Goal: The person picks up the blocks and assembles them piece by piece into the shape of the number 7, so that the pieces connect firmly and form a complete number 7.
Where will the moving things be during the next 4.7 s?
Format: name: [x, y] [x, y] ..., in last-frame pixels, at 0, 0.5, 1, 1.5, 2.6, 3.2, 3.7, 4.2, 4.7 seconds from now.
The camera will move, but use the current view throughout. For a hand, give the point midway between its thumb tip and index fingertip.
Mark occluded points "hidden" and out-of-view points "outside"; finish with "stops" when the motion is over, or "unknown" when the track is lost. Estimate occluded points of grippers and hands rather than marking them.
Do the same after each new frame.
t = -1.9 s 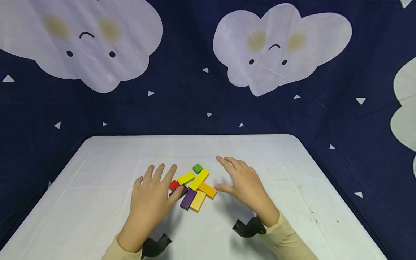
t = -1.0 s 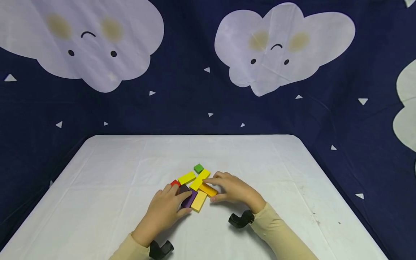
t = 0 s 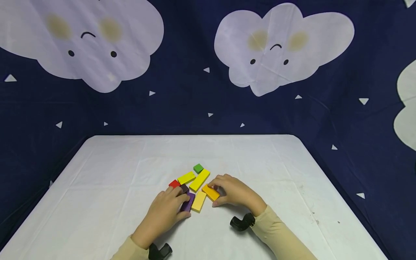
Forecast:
orange block: [211, 192] [213, 194] [218, 199] [219, 201] [227, 208] stops
purple block: [188, 202] [188, 204] [188, 204] [188, 204] [187, 205] [186, 207] [185, 208] stops
right hand: [211, 197] [212, 198] [219, 202] [219, 203] [228, 211] stops

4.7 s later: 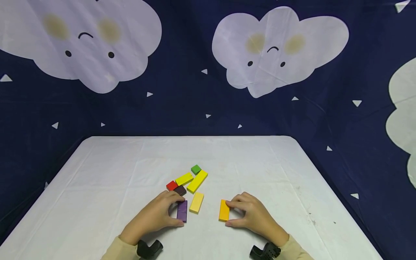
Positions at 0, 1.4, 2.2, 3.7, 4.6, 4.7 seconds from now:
purple block: [182, 211] [197, 191] [219, 186] [224, 191] [227, 193] [227, 193]
left hand: [184, 213] [200, 193] [222, 188] [227, 192] stops

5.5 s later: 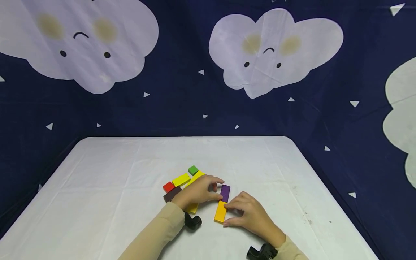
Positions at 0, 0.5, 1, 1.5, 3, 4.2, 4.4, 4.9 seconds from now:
dark brown block: [172, 194] [173, 193] [174, 193] [174, 192] [175, 200] stops
left hand: [224, 190] [204, 183] [186, 182] [180, 189] [178, 201] [176, 204] stops

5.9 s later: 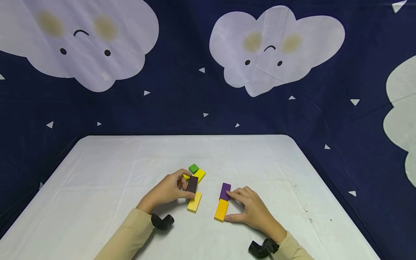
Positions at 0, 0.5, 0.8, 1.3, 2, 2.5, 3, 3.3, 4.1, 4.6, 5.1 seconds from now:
dark brown block: [192, 185] [202, 179] [209, 177] [215, 175] [222, 171] [226, 171] [226, 174] stops
left hand: [194, 187] [204, 181] [211, 179] [217, 177] [224, 172] [227, 172] [228, 175] [228, 175] [228, 176] [220, 172] [204, 172]

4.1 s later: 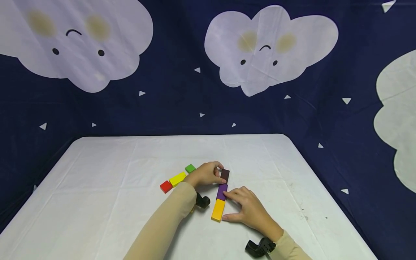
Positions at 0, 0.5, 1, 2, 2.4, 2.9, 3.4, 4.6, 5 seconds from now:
left hand: [225, 176] [217, 172] [201, 173] [190, 182] [191, 188] [198, 196] [214, 213] [221, 217] [221, 217]

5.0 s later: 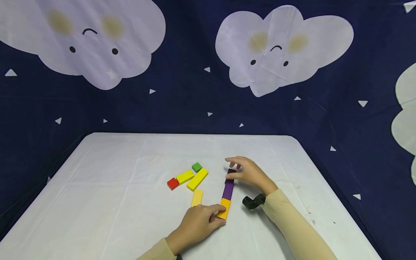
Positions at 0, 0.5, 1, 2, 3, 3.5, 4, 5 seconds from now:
long yellow block: [198, 179] [198, 179] [198, 179] [199, 178] [200, 179] [205, 175] [205, 172] [211, 172]
right hand: [226, 169] [214, 167] [205, 175] [207, 177] [204, 179] [204, 176] [204, 172] [208, 175]

